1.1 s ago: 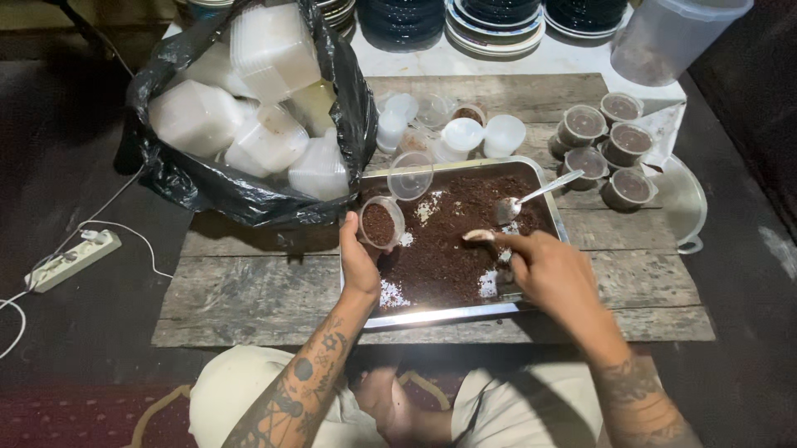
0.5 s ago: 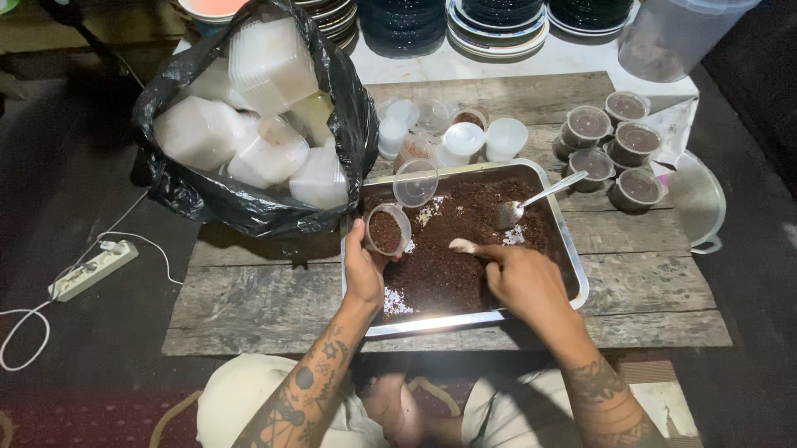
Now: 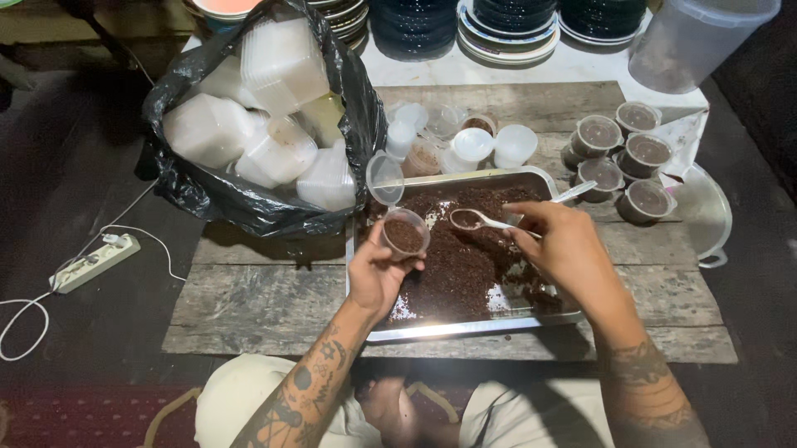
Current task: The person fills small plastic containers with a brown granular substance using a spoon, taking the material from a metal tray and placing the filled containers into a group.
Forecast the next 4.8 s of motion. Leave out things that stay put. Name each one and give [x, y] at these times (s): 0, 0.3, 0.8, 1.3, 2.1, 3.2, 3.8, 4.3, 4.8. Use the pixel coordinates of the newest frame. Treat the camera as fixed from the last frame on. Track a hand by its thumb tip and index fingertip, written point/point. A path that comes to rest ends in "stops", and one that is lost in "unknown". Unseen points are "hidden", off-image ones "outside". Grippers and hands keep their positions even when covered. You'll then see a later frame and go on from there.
small clear plastic cup with hinged lid: [405, 234] [412, 242] [417, 244] [420, 248] [414, 244] [406, 238] [407, 238] [414, 243] [411, 249]
small white plastic spoon: [486, 223] [493, 234] [490, 261] [512, 258] [459, 232] [462, 226] [477, 238] [488, 249] [487, 248]
left hand: [388, 252]/[402, 219] [443, 266]/[418, 229] [443, 266]/[415, 220] [439, 268]/[421, 220] [433, 265]/[409, 218] [425, 261]/[398, 212] [426, 257]/[398, 209] [434, 260]/[408, 214] [433, 267]/[405, 220]
right hand: [515, 234]/[508, 211] [512, 240]/[508, 225] [489, 265]/[481, 260] [513, 258]/[510, 260] [469, 235]/[458, 233] [466, 222]/[466, 227] [477, 234]/[478, 240] [491, 247]/[485, 247] [488, 243]/[489, 249]

